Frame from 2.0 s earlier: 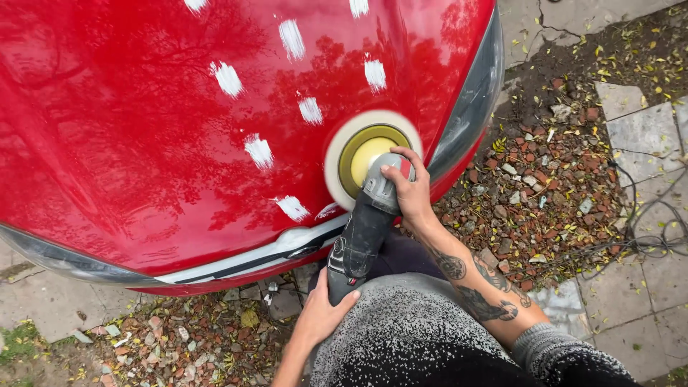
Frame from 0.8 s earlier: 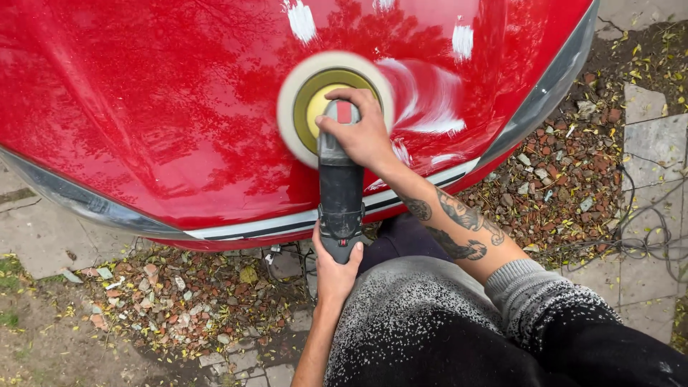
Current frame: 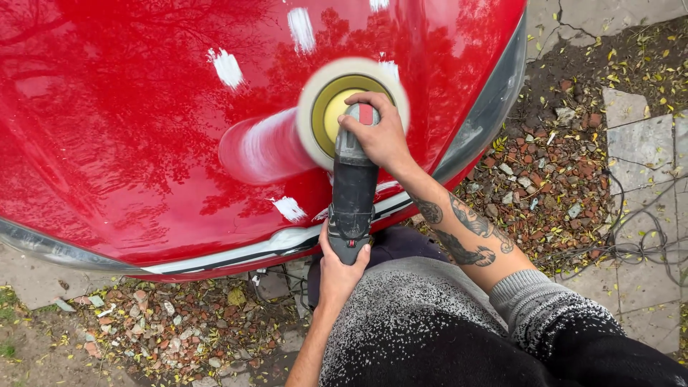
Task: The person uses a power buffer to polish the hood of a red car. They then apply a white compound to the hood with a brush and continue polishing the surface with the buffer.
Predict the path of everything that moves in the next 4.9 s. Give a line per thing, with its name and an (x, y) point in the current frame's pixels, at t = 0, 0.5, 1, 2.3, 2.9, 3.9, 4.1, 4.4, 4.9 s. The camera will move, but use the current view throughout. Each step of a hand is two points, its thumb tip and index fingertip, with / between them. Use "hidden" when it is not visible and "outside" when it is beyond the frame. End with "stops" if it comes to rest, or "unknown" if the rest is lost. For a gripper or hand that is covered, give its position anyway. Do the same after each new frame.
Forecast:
gray and black power buffer with round pad: (355, 164) (345, 158) (253, 185) (349, 152) (242, 193) (371, 130) (361, 125) (303, 136) (211, 174)
left hand: (367, 248)/(323, 219) (362, 242)/(317, 216) (301, 257)/(261, 246) (367, 238)/(322, 211) (298, 258)/(259, 250) (385, 223)/(339, 194) (379, 218)/(333, 192) (335, 224)/(290, 203) (279, 243)/(240, 236)
right hand: (342, 120)/(349, 106) (327, 112)/(332, 97) (211, 151)/(218, 130) (331, 106)/(335, 92) (196, 163)/(200, 142) (357, 82)/(359, 71) (346, 77)/(348, 65) (272, 89)/(276, 76) (160, 144)/(162, 128)

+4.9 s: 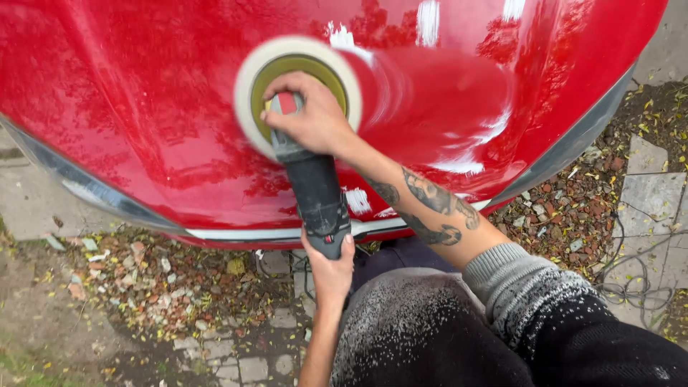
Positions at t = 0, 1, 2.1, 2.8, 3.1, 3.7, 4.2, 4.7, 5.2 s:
gray and black power buffer with round pad: (306, 157) (490, 110) (383, 85) (362, 96) (414, 89) (490, 70) (406, 95) (330, 120) (415, 109)
left hand: (354, 239)/(310, 222) (482, 209)/(432, 174) (389, 220)/(366, 191) (382, 228)/(356, 201) (413, 221)/(390, 191) (453, 205)/(440, 170) (404, 225)/(383, 196) (372, 237)/(341, 218) (410, 234)/(389, 206)
right hand: (273, 118)/(276, 101) (491, 52)/(493, 41) (367, 6)/outside (339, 31)/(340, 18) (402, 16)/(404, 5) outside (396, 22)/(399, 13) (297, 64)/(300, 51) (408, 38)/(411, 30)

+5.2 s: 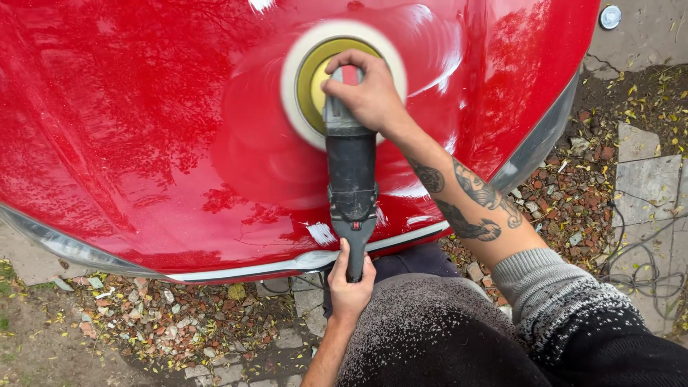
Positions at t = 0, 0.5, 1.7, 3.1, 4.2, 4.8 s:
gray and black power buffer with round pad: (350, 144) (413, 122) (341, 141) (358, 130) (405, 187) (406, 158)
left hand: (368, 259)/(343, 235) (394, 245)/(379, 213) (361, 256)/(335, 233) (353, 250)/(331, 223) (351, 288)/(346, 258) (354, 269)/(350, 236)
right hand: (328, 83)/(331, 74) (414, 52)/(415, 43) (314, 80)/(317, 68) (347, 60)/(351, 49) (429, 135)/(433, 127) (432, 99)/(435, 90)

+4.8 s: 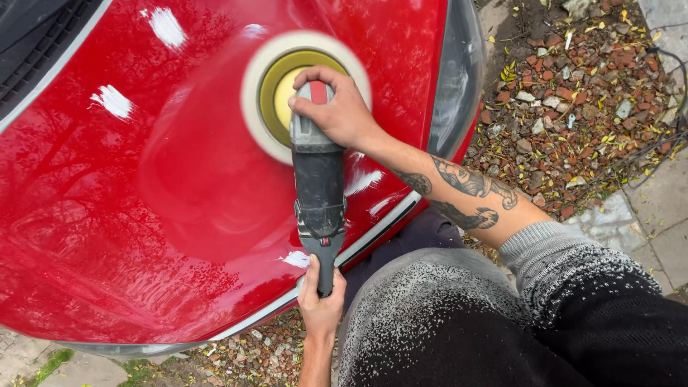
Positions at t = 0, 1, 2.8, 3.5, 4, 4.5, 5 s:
gray and black power buffer with round pad: (318, 160) (285, 106) (213, 33) (341, 202) (328, 177) (211, 31) (255, 54)
left hand: (336, 275)/(312, 251) (302, 238)/(278, 210) (249, 160)/(209, 125) (327, 314)/(316, 287) (324, 292)/(308, 265) (261, 160)/(221, 126) (303, 187)/(266, 160)
right hand: (295, 103)/(299, 90) (253, 26)/(257, 21) outside (336, 149)/(338, 146) (315, 114)/(318, 110) unknown

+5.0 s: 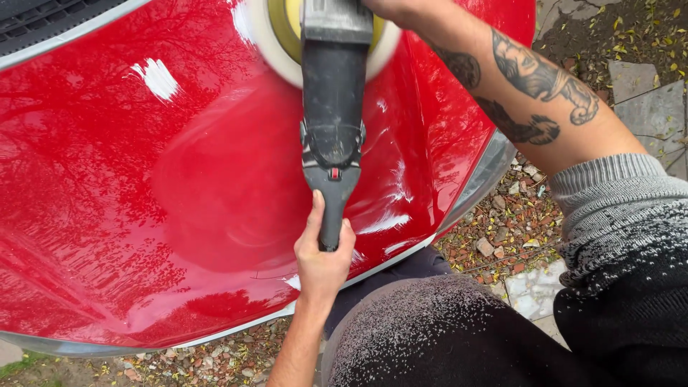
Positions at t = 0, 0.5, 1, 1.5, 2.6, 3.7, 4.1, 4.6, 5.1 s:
gray and black power buffer with round pad: (334, 81) (360, 258) (347, 164) (337, 95) (353, 145) (363, 212) (366, 224) (312, 79) (335, 130)
left hand: (346, 224)/(317, 189) (339, 360)/(323, 336) (348, 284)/(326, 258) (343, 233)/(314, 201) (346, 269)/(325, 240) (343, 318)/(327, 292) (341, 326)/(329, 303) (319, 215)/(286, 177) (331, 260)/(306, 227)
right hand: outside/(340, 5) (379, 207)/(362, 201) (356, 80)/(334, 93) unknown

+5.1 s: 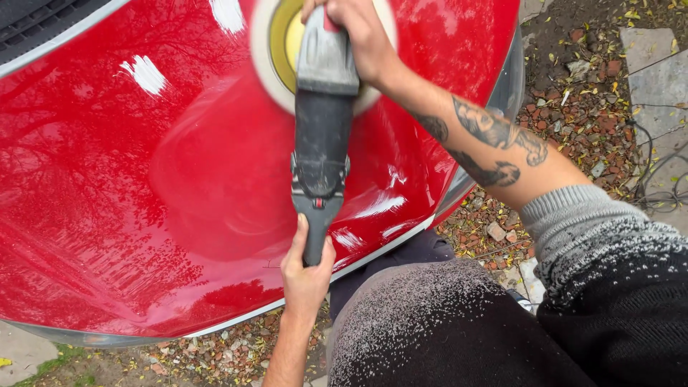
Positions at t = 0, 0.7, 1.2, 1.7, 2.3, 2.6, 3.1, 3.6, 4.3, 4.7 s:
gray and black power buffer with round pad: (324, 111) (349, 210) (314, 66) (319, 80) (363, 216) (349, 146) (292, 43) (245, 134) (221, 171) (299, 125)
left hand: (328, 240)/(301, 209) (336, 303)/(320, 284) (325, 202)/(294, 168) (326, 214)/(297, 181) (344, 305)/(331, 284) (346, 261)/(326, 235) (320, 190)/(287, 156) (305, 248)/(271, 228) (304, 266)/(269, 253) (348, 241)/(316, 221)

